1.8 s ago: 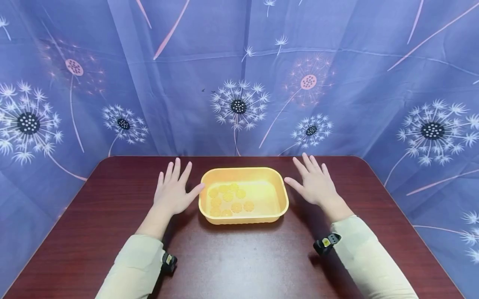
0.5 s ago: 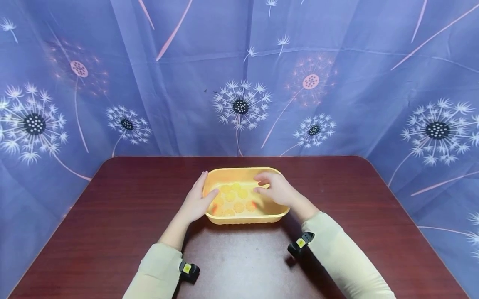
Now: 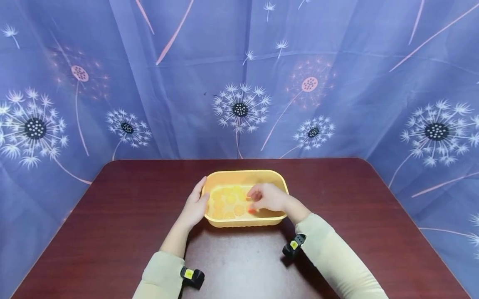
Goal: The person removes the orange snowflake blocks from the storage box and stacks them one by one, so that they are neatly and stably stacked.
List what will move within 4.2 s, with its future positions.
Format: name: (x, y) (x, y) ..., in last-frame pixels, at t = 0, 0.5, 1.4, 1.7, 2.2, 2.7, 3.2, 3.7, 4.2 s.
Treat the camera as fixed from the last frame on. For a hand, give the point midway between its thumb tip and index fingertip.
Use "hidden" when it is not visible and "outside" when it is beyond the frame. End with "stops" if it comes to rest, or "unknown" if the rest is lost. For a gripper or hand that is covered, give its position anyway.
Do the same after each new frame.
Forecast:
orange snowflake block: (252, 209) (251, 210) (250, 205) (250, 205) (250, 201) (255, 192) (259, 188) (266, 184) (278, 183)
right hand: (251, 202) (252, 209) (253, 204) (253, 203) (253, 199) (256, 189) (261, 186) (270, 181) (282, 180)

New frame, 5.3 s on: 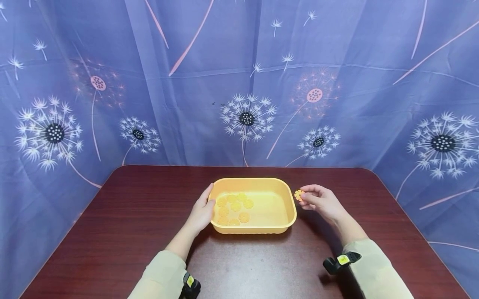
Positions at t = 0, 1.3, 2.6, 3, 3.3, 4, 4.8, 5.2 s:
orange snowflake block: (299, 195) (306, 198) (307, 201) (310, 202) stops
right hand: (302, 194) (310, 195) (312, 199) (315, 201) (315, 201) (316, 189) (292, 180) (280, 184)

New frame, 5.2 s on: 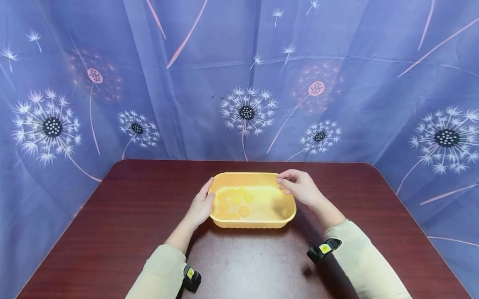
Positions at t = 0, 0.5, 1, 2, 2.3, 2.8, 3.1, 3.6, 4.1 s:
right hand: (280, 179) (269, 185) (258, 188) (252, 194) (251, 198) (252, 200) (253, 199) (254, 197) (253, 195)

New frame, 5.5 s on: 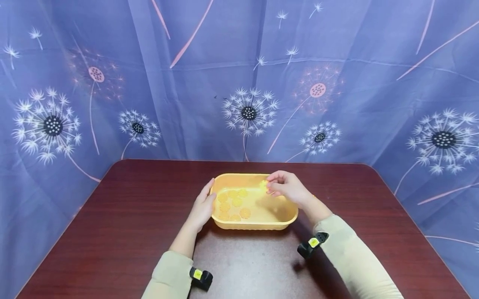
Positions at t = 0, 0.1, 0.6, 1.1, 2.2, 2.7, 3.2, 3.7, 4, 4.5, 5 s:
orange snowflake block: (264, 185) (267, 184) (283, 179) (296, 179) (312, 189) (313, 193) (313, 195) stops
right hand: (270, 183) (272, 182) (288, 178) (301, 178) (317, 189) (318, 192) (319, 193) (318, 194) (318, 195) (318, 193) (312, 188)

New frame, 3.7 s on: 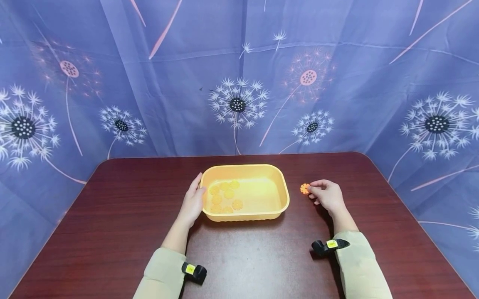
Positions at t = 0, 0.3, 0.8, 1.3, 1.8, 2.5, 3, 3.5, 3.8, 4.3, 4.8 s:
right hand: (312, 186) (312, 187) (312, 185) (306, 181) (296, 178) (273, 175) (251, 186) (237, 198) (237, 205) stops

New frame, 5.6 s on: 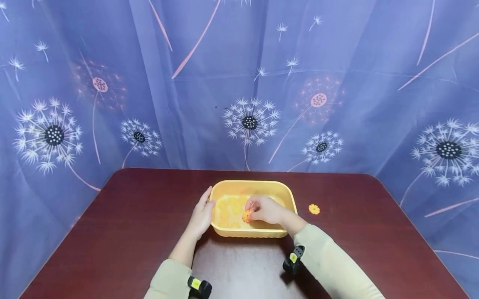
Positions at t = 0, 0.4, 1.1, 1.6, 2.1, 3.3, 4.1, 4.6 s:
orange snowflake block: (248, 216) (248, 209) (262, 199) (275, 192) (288, 191) (313, 196) (314, 202) (315, 205)
right hand: (250, 215) (250, 209) (264, 197) (279, 192) (292, 190) (317, 195) (319, 200) (320, 202)

